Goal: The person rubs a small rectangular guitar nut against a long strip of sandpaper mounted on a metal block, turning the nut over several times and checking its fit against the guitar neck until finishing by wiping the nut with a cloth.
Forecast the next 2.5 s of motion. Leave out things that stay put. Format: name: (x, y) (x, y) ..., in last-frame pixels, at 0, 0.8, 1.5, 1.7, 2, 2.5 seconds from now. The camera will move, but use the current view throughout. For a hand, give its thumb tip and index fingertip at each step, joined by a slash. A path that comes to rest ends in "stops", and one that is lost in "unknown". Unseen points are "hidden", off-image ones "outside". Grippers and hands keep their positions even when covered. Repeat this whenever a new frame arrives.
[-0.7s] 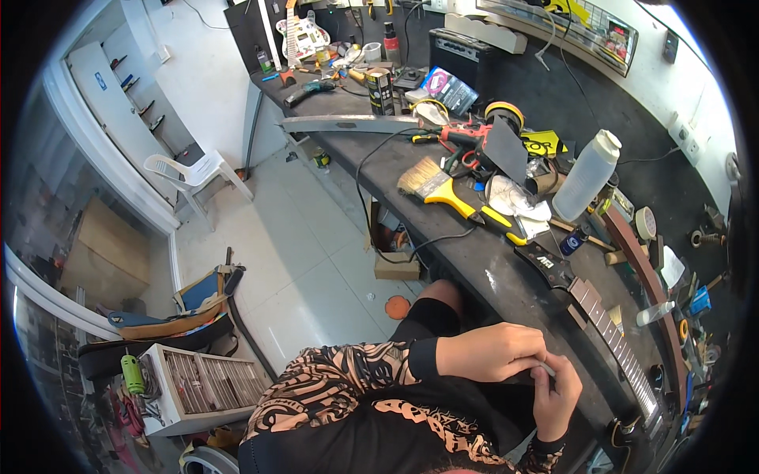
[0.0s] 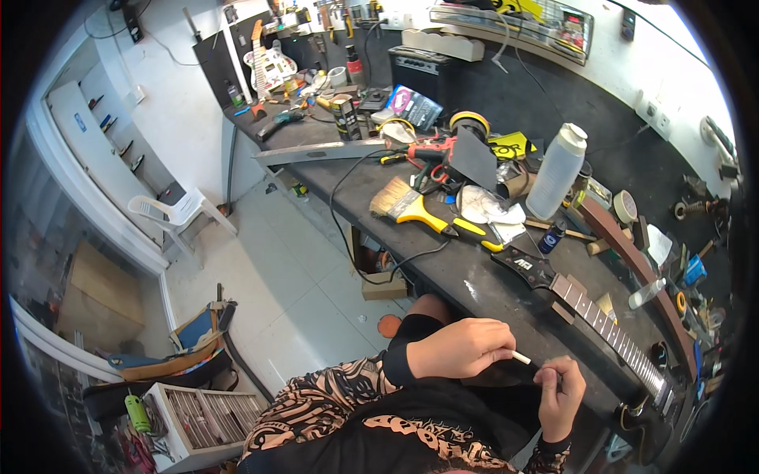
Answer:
small white guitar nut: (521, 357) (532, 368) (514, 370) (509, 376) (511, 388) (545, 380)
brown sandpaper roll: (515, 181) (515, 181) (515, 181) (515, 181) (509, 182) (535, 243)
left hand: (508, 361)/(506, 353) (496, 355)/(501, 344) (500, 223)/(498, 225) (501, 177)/(492, 177) (494, 167)/(489, 163) (498, 268)/(509, 260)
right hand: (536, 371)/(543, 370) (532, 373)/(542, 371) (515, 379)/(526, 377) (511, 387)/(522, 385) (512, 398)/(521, 396) (535, 384)/(540, 372)

